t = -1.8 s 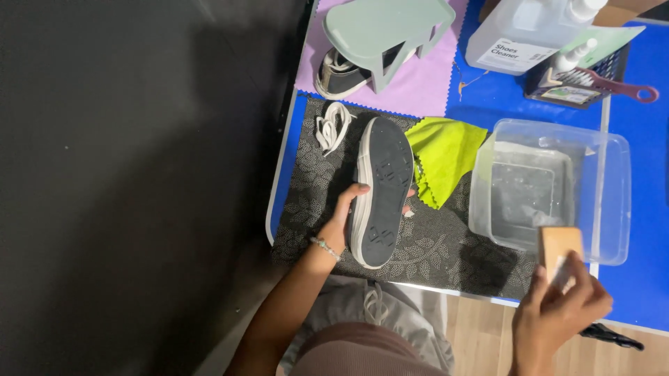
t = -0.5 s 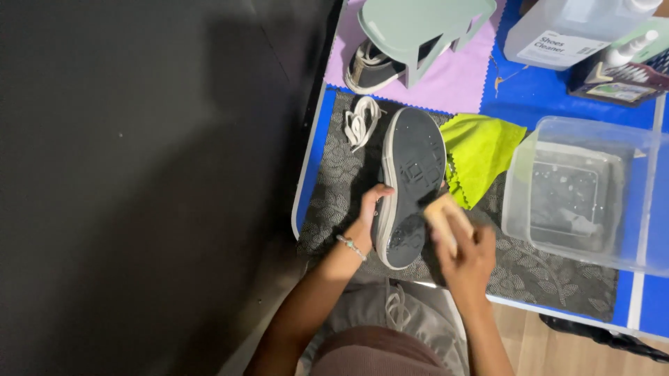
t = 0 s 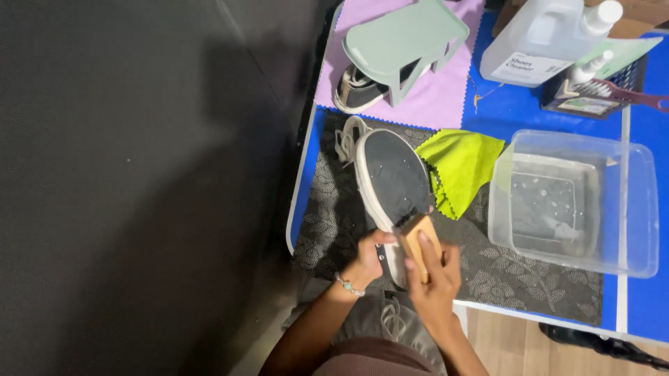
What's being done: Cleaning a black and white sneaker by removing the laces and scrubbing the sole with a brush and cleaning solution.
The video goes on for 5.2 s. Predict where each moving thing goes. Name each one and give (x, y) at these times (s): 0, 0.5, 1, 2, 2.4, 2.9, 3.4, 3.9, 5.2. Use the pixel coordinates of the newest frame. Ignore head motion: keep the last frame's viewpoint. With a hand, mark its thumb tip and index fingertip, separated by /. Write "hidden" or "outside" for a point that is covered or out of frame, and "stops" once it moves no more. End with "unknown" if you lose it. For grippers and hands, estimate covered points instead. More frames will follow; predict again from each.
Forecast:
black and white sneaker: (395, 201) (396, 207) (392, 207) (401, 212) (397, 210) (397, 213) (391, 212) (390, 211) (393, 215)
wooden scrub brush: (420, 244) (431, 254) (435, 250) (444, 256) (438, 262) (439, 251) (448, 243) (447, 241) (444, 286)
left hand: (390, 238)/(396, 239) (396, 253)/(396, 250) (396, 255)/(408, 233) (405, 260)/(404, 247) (411, 260)/(412, 255) (404, 257)/(407, 249) (386, 253)/(394, 232) (377, 238)/(387, 222) (378, 203)/(419, 204)
right hand: (415, 256)/(431, 232) (428, 266)/(443, 245) (426, 268)/(439, 246) (437, 276)/(449, 251) (435, 284)/(446, 258) (435, 267)/(446, 241) (438, 264)/(449, 241) (435, 260)/(445, 238) (440, 301)/(439, 282)

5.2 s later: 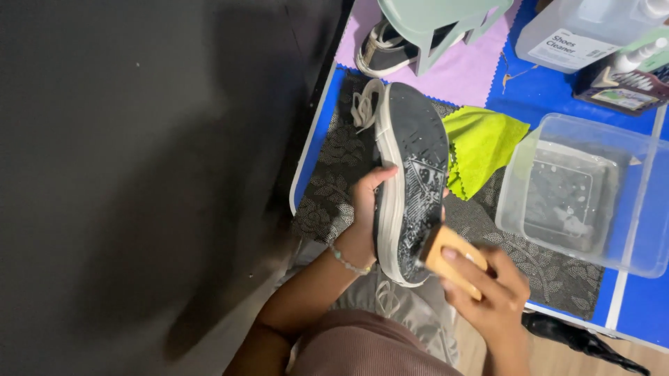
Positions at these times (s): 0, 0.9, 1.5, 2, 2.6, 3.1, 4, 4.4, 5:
black and white sneaker: (411, 184) (409, 181) (429, 188) (416, 182) (408, 185) (393, 175) (376, 169) (400, 186) (407, 189)
wooden scrub brush: (453, 261) (424, 301) (460, 253) (480, 235) (475, 230) (450, 254) (432, 294) (441, 266) (428, 289)
left hand: (397, 169)/(440, 175) (388, 169)/(442, 176) (398, 193)/(444, 181) (398, 234)/(395, 225) (423, 255)/(407, 253) (408, 240)/(397, 227) (359, 208)/(396, 161) (375, 198)/(417, 190) (389, 187)/(435, 189)
right hand: (446, 276)/(449, 257) (431, 310)/(425, 290) (439, 263)/(448, 256) (462, 259)/(483, 235) (463, 264)/(485, 228) (445, 278)/(458, 251) (434, 306)/(434, 294) (437, 288)/(436, 268) (423, 307)/(428, 283)

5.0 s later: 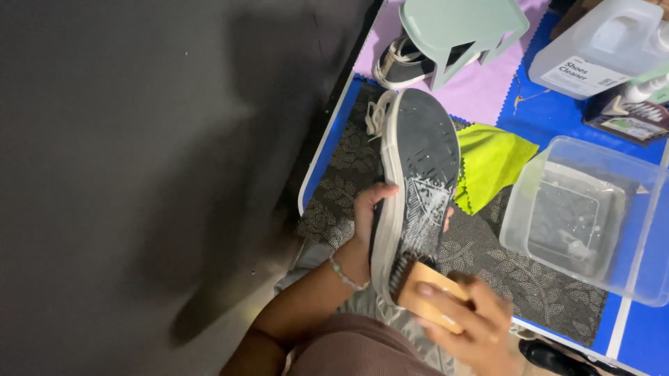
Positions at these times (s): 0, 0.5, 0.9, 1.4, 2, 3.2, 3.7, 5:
black and white sneaker: (416, 194) (424, 202) (425, 210) (420, 205) (422, 206) (433, 198) (413, 192) (408, 197)
wooden scrub brush: (431, 295) (442, 315) (443, 302) (422, 317) (464, 258) (475, 258) (462, 250) (459, 258)
left hand: (399, 191)/(444, 195) (413, 191)/(452, 193) (410, 195)/(452, 203) (407, 191)/(450, 203) (408, 190)/(446, 192) (401, 223)/(428, 227) (423, 252)/(416, 228) (420, 257)/(411, 236)
right hand: (425, 312)/(432, 288) (440, 323)/(441, 303) (433, 320)/(434, 299) (422, 334)/(416, 310) (449, 279)/(455, 262) (458, 269)/(477, 250) (462, 263)/(477, 234) (454, 275)/(474, 244)

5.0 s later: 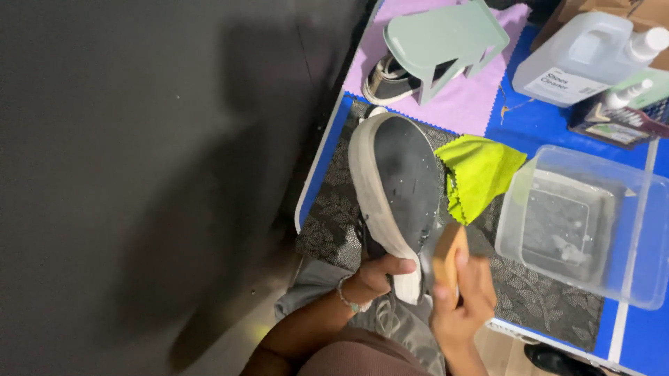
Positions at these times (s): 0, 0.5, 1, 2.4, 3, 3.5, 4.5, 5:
black and white sneaker: (398, 204) (399, 203) (377, 192) (362, 170) (377, 168) (371, 171) (378, 192) (406, 204)
wooden scrub brush: (448, 262) (449, 260) (432, 271) (432, 290) (446, 289) (437, 273) (421, 303) (440, 265)
left hand: (412, 262)/(403, 241) (415, 258)/(406, 241) (397, 241)/(387, 234) (379, 216)/(382, 191) (372, 194)/(391, 150) (352, 194)/(410, 157) (360, 216)/(387, 183) (383, 224)/(395, 223)
right hand: (444, 279)/(462, 248) (446, 277)/(463, 245) (431, 288)/(443, 258) (430, 308)/(440, 280) (437, 308)/(450, 284) (426, 290)/(439, 270) (410, 316)/(420, 296) (425, 284)/(440, 264)

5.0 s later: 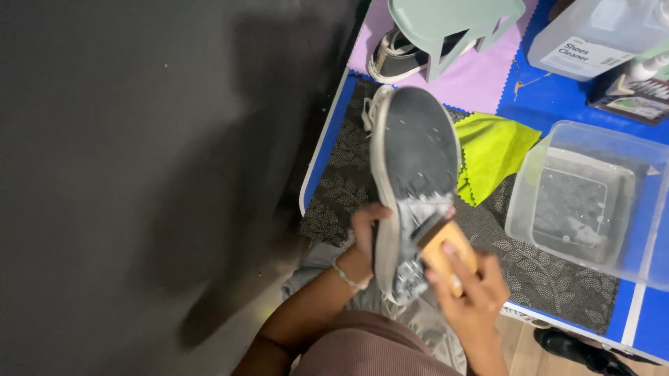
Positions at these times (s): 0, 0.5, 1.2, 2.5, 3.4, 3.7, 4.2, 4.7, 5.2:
black and white sneaker: (412, 192) (421, 211) (414, 204) (407, 193) (400, 192) (386, 185) (386, 191) (372, 178) (374, 177)
wooden scrub brush: (446, 254) (466, 238) (434, 276) (454, 237) (452, 231) (440, 264) (438, 267) (425, 268) (427, 264)
left hand: (388, 212)/(401, 211) (396, 207)/(420, 215) (390, 198)/(445, 199) (418, 240)/(416, 229) (416, 239)/(405, 212) (401, 228)/(397, 209) (389, 229)/(394, 229) (381, 209)/(383, 200) (378, 204)/(371, 209)
right hand: (432, 272)/(447, 253) (449, 255)/(466, 237) (421, 289)/(434, 270) (456, 249)/(469, 219) (449, 246)/(465, 215) (436, 278)/(447, 247) (434, 285)/(444, 256) (420, 289)/(430, 260) (421, 283)/(432, 257)

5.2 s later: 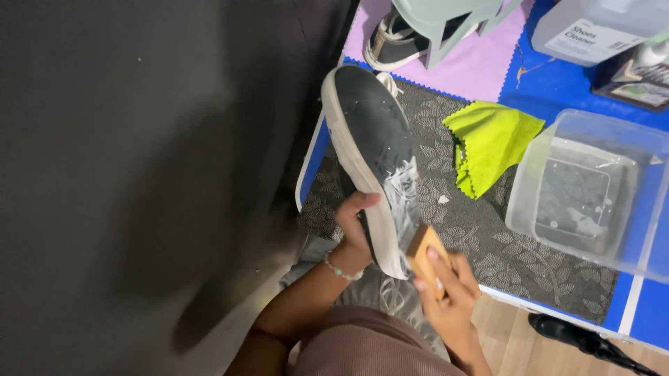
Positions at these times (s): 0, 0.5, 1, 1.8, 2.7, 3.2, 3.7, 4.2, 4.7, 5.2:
black and white sneaker: (373, 171) (395, 183) (404, 215) (406, 223) (399, 207) (402, 205) (402, 206) (400, 212) (399, 216) (404, 206)
wooden scrub brush: (428, 260) (445, 238) (438, 227) (438, 228) (409, 248) (429, 221) (403, 255) (406, 228) (430, 221) (423, 271)
left hand: (377, 199)/(370, 204) (382, 212)/(399, 186) (382, 215)/(400, 215) (396, 215)/(415, 228) (385, 194)/(405, 203) (392, 196)/(399, 201) (393, 200)/(417, 211) (391, 201)/(397, 219) (392, 209)/(404, 219) (393, 211)/(426, 210)
right hand: (422, 280)/(433, 253) (434, 256)/(450, 233) (428, 243)/(436, 222) (432, 245)/(439, 219) (407, 256)/(419, 239) (412, 236)/(427, 215) (397, 260)/(397, 243) (395, 240)/(404, 216) (414, 233)/(429, 217) (407, 281)/(419, 256)

